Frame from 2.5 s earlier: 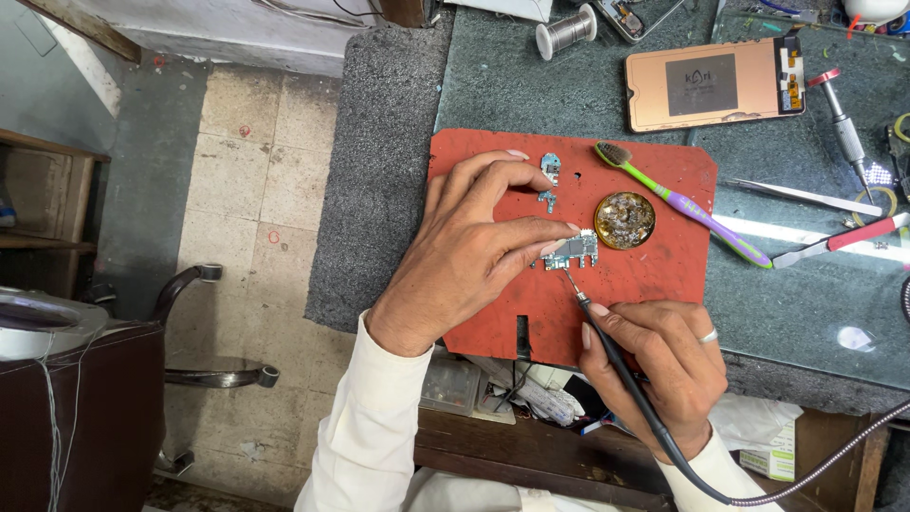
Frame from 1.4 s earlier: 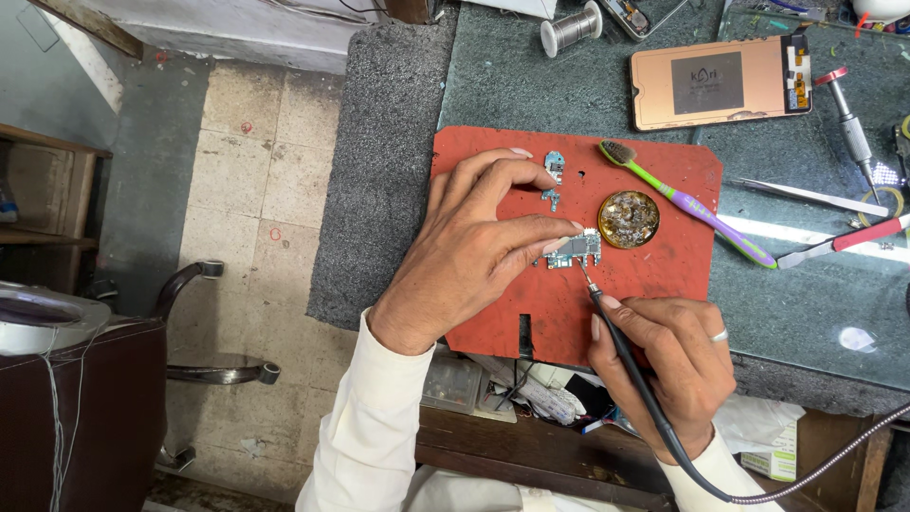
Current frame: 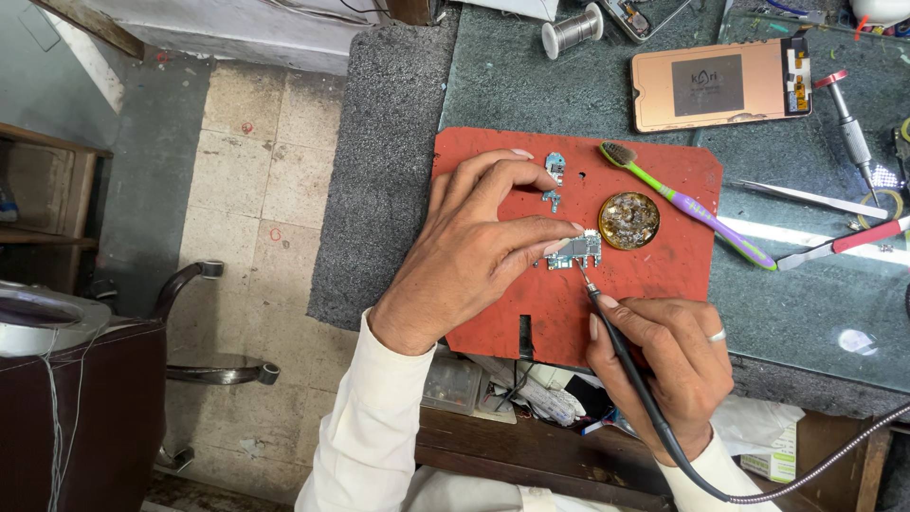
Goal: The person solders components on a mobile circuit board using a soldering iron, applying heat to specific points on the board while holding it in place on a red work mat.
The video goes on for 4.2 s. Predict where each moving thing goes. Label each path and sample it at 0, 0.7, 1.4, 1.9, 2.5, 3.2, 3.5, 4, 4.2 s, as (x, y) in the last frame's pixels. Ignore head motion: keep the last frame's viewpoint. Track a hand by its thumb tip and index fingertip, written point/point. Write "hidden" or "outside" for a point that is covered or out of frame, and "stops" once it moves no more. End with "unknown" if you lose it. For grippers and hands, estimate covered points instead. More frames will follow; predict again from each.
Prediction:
left hand: (550, 259)/(573, 240) (549, 257)/(572, 239) (549, 253)/(572, 239) (546, 250)/(574, 240) (542, 248)/(572, 238) (535, 244)/(572, 237) (535, 245)/(571, 238) (543, 247)/(572, 238) (545, 249)/(570, 238)

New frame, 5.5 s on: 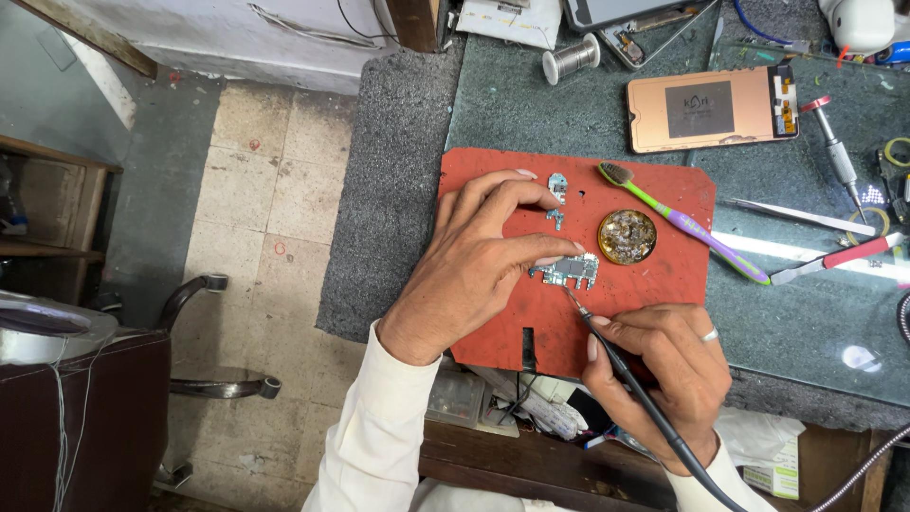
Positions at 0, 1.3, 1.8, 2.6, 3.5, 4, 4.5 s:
black soldering iron: (630, 380) (628, 382) (636, 378) (651, 378) (672, 370) (663, 368) (663, 367)
left hand: (547, 264)/(572, 256) (545, 267)/(573, 256) (544, 264)/(570, 256) (539, 264)/(571, 256) (548, 300)/(560, 254) (546, 295)/(560, 251) (544, 293)/(560, 253)
right hand: (595, 344)/(605, 326) (593, 344)/(603, 331) (604, 340)/(615, 327) (621, 337)/(634, 325) (633, 325)/(649, 314) (624, 327)/(637, 314) (624, 327)/(638, 315)

